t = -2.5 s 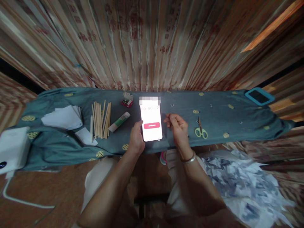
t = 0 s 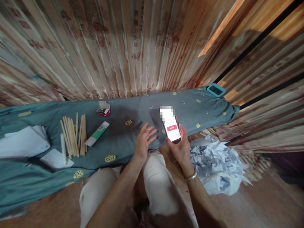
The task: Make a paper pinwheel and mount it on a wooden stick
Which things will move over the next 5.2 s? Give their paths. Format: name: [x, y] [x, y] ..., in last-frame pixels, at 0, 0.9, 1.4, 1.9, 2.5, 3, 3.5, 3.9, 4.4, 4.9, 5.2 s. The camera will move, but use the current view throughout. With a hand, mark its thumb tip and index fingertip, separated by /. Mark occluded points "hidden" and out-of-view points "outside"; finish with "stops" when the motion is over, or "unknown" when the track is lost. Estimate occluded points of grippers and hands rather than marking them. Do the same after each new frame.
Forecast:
black smartphone: [171, 125] [199, 109] [198, 108] [198, 107] [196, 110] stops
white square paper sheet: [23, 143] [23, 143] [23, 143] [23, 143] [23, 143] [23, 143] [24, 143] [23, 143] [23, 143] [22, 137] [84, 123]
left hand: [148, 130]/[148, 124] [149, 128]/[154, 132] [144, 131]/[148, 135] [140, 133]/[144, 135] [110, 135]/[110, 133] [40, 143]/[34, 139] [46, 149]/[38, 145] [42, 150]/[40, 147] [35, 149]/[29, 149] [17, 145]/[13, 144] [74, 134]/[77, 134]
right hand: [167, 137]/[180, 126] [195, 115]/[206, 112] unknown

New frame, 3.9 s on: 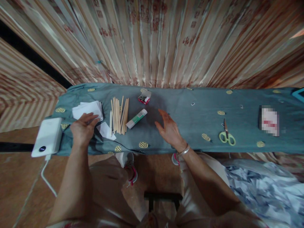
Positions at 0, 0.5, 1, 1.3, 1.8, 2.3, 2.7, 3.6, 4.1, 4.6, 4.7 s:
white square paper sheet: [88, 110] [89, 110] [89, 106] [132, 105] [165, 130] [164, 128] [162, 128] [166, 131] stops
left hand: [98, 118]/[97, 116] [94, 117]/[91, 115] [87, 111]/[84, 109] [124, 113]/[124, 113] [169, 141]/[172, 141] [159, 132]/[160, 128] [157, 132]/[157, 126] [160, 136]/[160, 130] [158, 134]/[159, 129] [156, 134]/[157, 128] [156, 134]/[157, 128]
right hand: [157, 122]/[157, 111] [157, 123]/[156, 111] [157, 123]/[157, 111] [163, 121]/[164, 109] [176, 138]/[168, 128] [169, 129]/[167, 131] [166, 127]/[165, 128] [170, 128]/[171, 130] [171, 131]/[171, 131] stops

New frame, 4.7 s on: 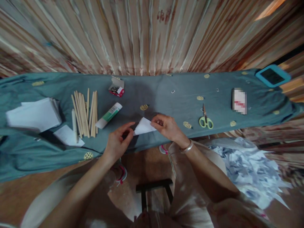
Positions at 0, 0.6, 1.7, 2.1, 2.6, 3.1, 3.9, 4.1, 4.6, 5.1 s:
white square paper sheet: [144, 127] [146, 126] [158, 119] [150, 127] [150, 128] [150, 128] [150, 125] stops
left hand: [134, 132]/[135, 124] [140, 129]/[142, 132] [134, 124]/[136, 125] [144, 133]/[144, 133] [142, 134]/[144, 134] [140, 131]/[140, 133] [148, 140]/[154, 132] [150, 143]/[155, 131] stops
right hand: [151, 124]/[152, 126] [146, 127]/[145, 129] [162, 117]/[160, 119] [152, 131]/[151, 128] [155, 128]/[156, 130] [155, 126]/[156, 128] [155, 124]/[155, 127] [156, 124]/[155, 127] [156, 124]/[155, 128] [156, 125]/[155, 125]

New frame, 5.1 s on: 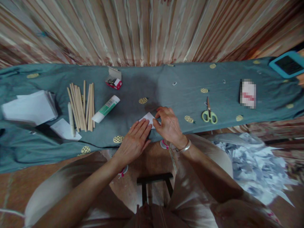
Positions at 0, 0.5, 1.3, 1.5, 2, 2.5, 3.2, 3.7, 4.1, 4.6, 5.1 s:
left hand: [150, 139]/[152, 126] [149, 140]/[152, 126] [149, 140]/[151, 126] [149, 140]/[151, 126] [142, 140]/[144, 127] [136, 141]/[138, 125] [137, 141]/[138, 128] [136, 136]/[138, 129] [137, 130]/[138, 126] stops
right hand: [155, 119]/[154, 119] [152, 122]/[154, 119] [153, 125]/[154, 118] [152, 125]/[154, 119] [158, 126]/[156, 118] [164, 127]/[158, 118] [153, 122]/[152, 117] [153, 120]/[153, 121] [152, 120]/[153, 120] [154, 119]/[153, 120] [155, 119]/[154, 121]

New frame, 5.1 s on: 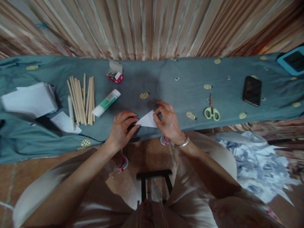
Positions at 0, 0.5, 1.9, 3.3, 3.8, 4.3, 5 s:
white square paper sheet: [148, 120] [148, 120] [148, 119] [149, 120] [146, 118] [142, 114] [148, 116]
left hand: [139, 124]/[139, 122] [139, 124]/[139, 122] [149, 142]/[152, 128] [132, 135]/[132, 126] [133, 123]/[132, 113] [139, 113]/[135, 100] [129, 119]/[144, 113]
right hand: [156, 114]/[155, 116] [156, 113]/[155, 114] [155, 113]/[152, 114] [156, 113]/[155, 110] [153, 115]/[152, 115] [154, 116]/[148, 116] [158, 121]/[153, 122]

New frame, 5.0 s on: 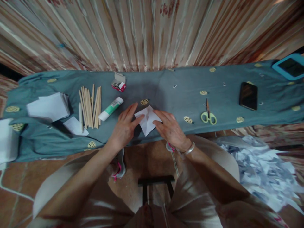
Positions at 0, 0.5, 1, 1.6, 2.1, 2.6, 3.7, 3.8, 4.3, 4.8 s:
left hand: [131, 122]/[144, 117] [141, 131]/[145, 131] [140, 126]/[141, 129] [145, 131]/[151, 124] [151, 140]/[154, 125] [152, 141]/[152, 123] [152, 141]/[150, 124] [152, 141]/[151, 124] [150, 141]/[151, 125] [143, 140]/[143, 124]
right hand: [156, 124]/[153, 125] [158, 129]/[155, 131] [156, 124]/[155, 127] [154, 122]/[155, 121] [154, 121]/[155, 120] [154, 120]/[155, 119] [153, 124]/[153, 116] [152, 124]/[153, 116] [155, 124]/[155, 117] [159, 125]/[159, 117]

